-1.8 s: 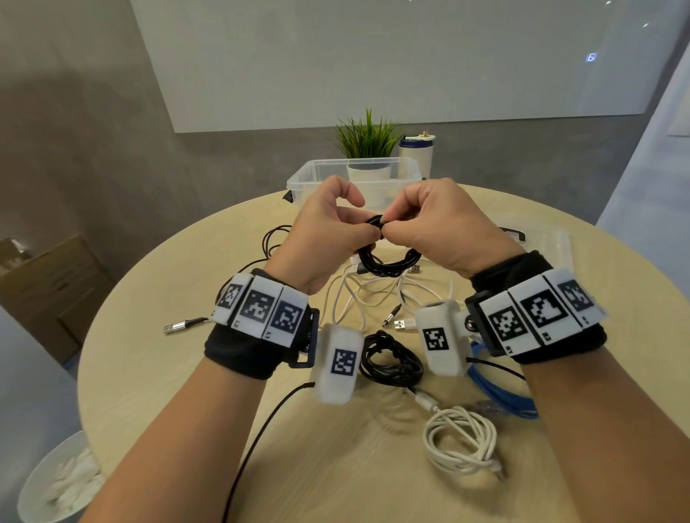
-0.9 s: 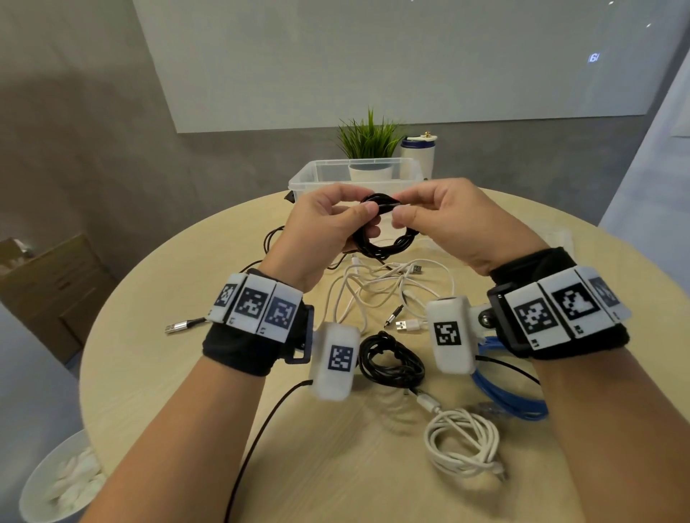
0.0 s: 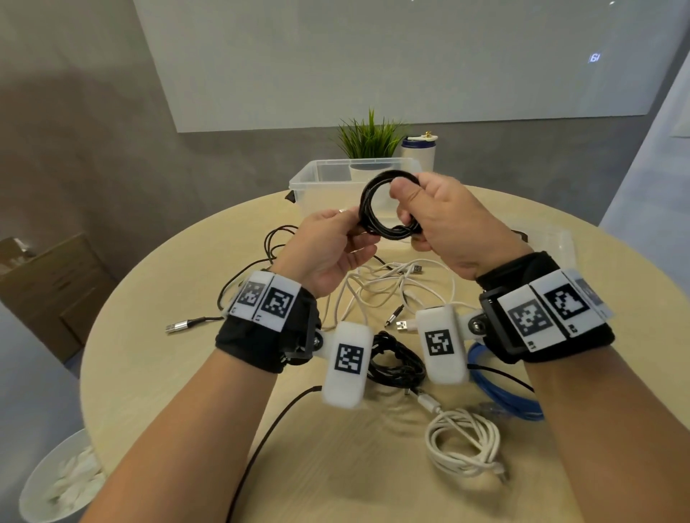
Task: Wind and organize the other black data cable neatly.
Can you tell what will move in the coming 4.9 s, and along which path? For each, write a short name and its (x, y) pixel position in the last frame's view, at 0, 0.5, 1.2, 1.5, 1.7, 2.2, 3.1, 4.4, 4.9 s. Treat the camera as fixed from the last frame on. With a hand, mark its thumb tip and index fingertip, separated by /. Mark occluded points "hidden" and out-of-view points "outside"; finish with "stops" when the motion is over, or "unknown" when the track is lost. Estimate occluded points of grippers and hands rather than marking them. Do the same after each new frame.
black USB data cable: (390, 205) (419, 197) (391, 211) (388, 213) (389, 214) (397, 217) (391, 225) (383, 230) (382, 235)
left hand: (360, 209)/(372, 216) (387, 204)/(381, 189) (387, 224)/(373, 199) (387, 227)/(367, 205) (388, 230)/(366, 210) (401, 230)/(378, 212) (383, 222)/(375, 215) (374, 226)/(372, 222) (374, 226)/(368, 229)
right hand: (394, 178)/(390, 198) (431, 168)/(424, 190) (390, 182)/(385, 200) (386, 183)/(380, 195) (387, 183)/(380, 194) (396, 185)/(375, 183) (389, 195)/(375, 191) (390, 202)/(373, 203) (384, 204)/(371, 210)

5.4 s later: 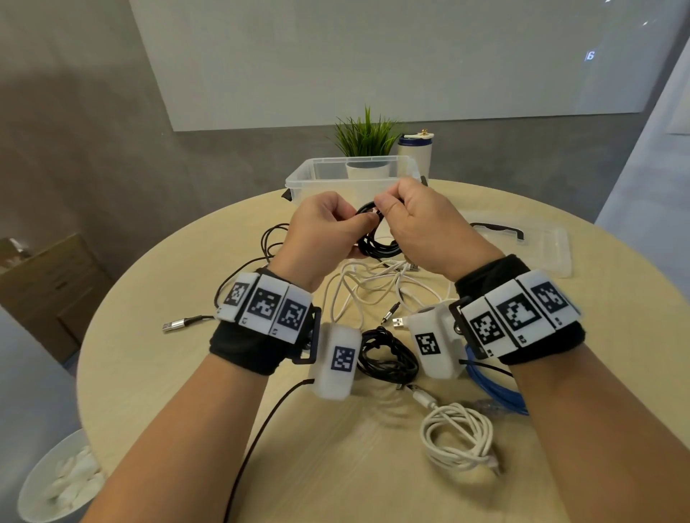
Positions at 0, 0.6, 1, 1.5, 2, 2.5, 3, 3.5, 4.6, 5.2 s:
black USB data cable: (379, 230) (378, 216) (384, 209) (385, 203) (373, 209) (384, 203) (382, 217) (377, 218) (379, 218) (384, 220)
left hand: (374, 214)/(355, 222) (370, 193)/(380, 202) (371, 202)/(390, 198) (372, 191)/(383, 200) (357, 188)/(362, 199) (362, 189)/(360, 192) (375, 206)/(388, 210) (369, 207)/(376, 203) (367, 209)/(378, 199) (361, 204)/(377, 215)
right hand: (379, 189)/(379, 204) (381, 174)/(374, 191) (393, 164)/(382, 181) (396, 164)/(390, 181) (377, 174)/(375, 191) (391, 168)/(383, 186) (387, 180)/(381, 192) (378, 183)/(377, 191) (384, 203)/(376, 184) (381, 195)/(370, 181)

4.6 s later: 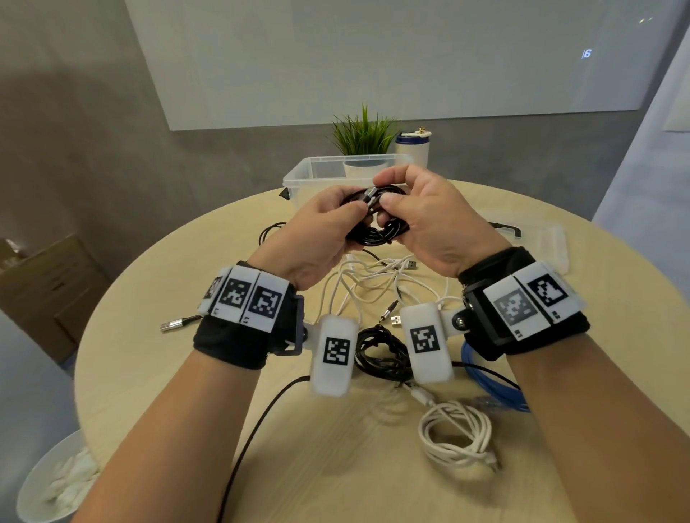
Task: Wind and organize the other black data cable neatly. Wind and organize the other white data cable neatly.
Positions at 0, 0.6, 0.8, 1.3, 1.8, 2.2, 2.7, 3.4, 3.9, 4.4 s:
black USB data cable: (376, 216) (380, 217) (380, 216) (366, 216) (363, 213) (362, 215) (360, 211) (369, 210) (366, 223) (374, 260)
left hand: (364, 207)/(376, 197) (358, 201)/(375, 213) (357, 194)/(378, 204) (354, 190)/(362, 204) (344, 191)/(358, 204) (335, 199)/(362, 198) (325, 194)/(342, 192) (339, 174)/(364, 186) (349, 193)/(358, 204) (370, 231)/(359, 241)
right hand: (381, 200)/(373, 182) (378, 193)/(367, 179) (380, 185)/(370, 185) (386, 186)/(364, 186) (373, 202)/(365, 195) (376, 207)/(368, 188) (377, 207)/(369, 187) (381, 208)/(380, 196) (380, 214)/(378, 209) (382, 250)/(375, 252)

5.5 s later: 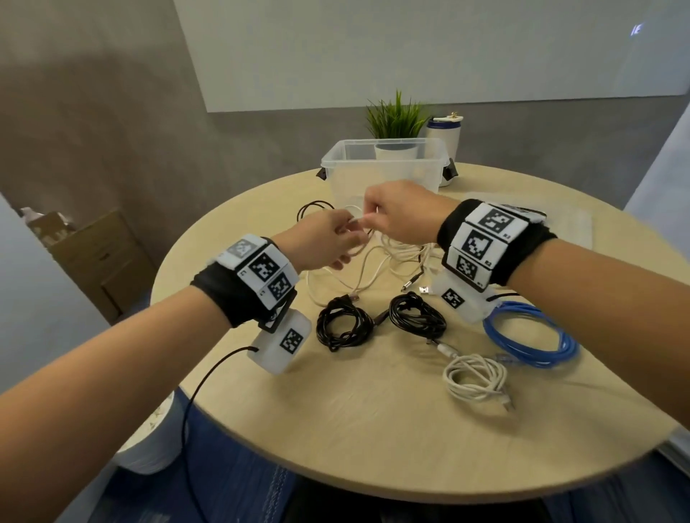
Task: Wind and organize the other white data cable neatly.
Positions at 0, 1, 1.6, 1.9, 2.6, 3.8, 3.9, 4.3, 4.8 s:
white USB data cable: (379, 243) (408, 135) (422, 189) (422, 146) (391, 144) (410, 149) (417, 141) (452, 138) (420, 174)
left hand: (365, 229)/(359, 238) (322, 110)/(340, 128) (399, 124)/(398, 124) (392, 115)/(404, 140) (340, 129)/(346, 134) (391, 115)/(391, 130) (394, 127)/(392, 143) (422, 217)/(426, 222) (419, 145)/(412, 162)
right hand: (358, 217)/(366, 218) (453, 136)/(452, 151) (429, 139)/(431, 137) (436, 179)/(433, 179) (462, 149)/(460, 166) (420, 142)/(416, 176) (431, 126)/(432, 159) (486, 70)/(476, 85) (441, 140)/(434, 164)

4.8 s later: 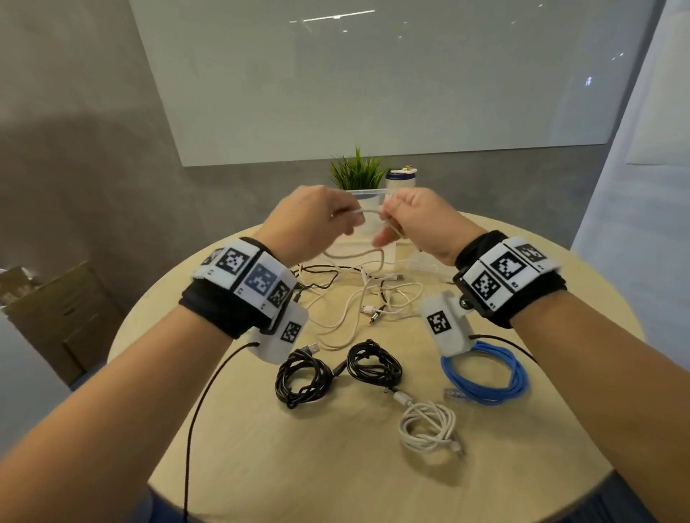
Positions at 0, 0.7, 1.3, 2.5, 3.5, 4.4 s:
white USB data cable: (369, 230) (402, 193) (384, 225) (420, 205) (397, 231) (400, 234)
left hand: (363, 207)/(359, 220) (375, 267)/(365, 272) (387, 232)/(385, 238) (386, 272)/(389, 276) (384, 260)/(379, 258) (398, 256)/(404, 270)
right hand: (385, 200)/(379, 221) (409, 148)/(404, 174) (385, 198)/(382, 221) (422, 146)/(409, 166) (399, 198)/(405, 226) (407, 210)/(407, 235)

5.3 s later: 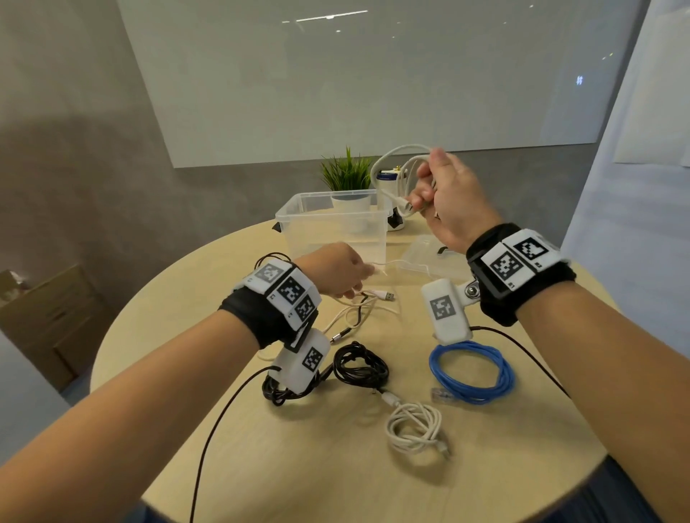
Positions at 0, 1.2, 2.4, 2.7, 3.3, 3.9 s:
white USB data cable: (405, 181) (377, 208) (372, 240) (361, 242) (360, 237) (375, 234)
left hand: (369, 263)/(363, 281) (358, 196)/(363, 225) (328, 231)/(340, 234) (338, 239)/(353, 241) (372, 259)/(370, 257) (379, 293)/(378, 274)
right hand: (438, 150)/(421, 173) (395, 162)/(382, 196) (371, 208)/(371, 225) (362, 209)/(359, 229) (365, 204)/(361, 221) (380, 187)/(375, 205)

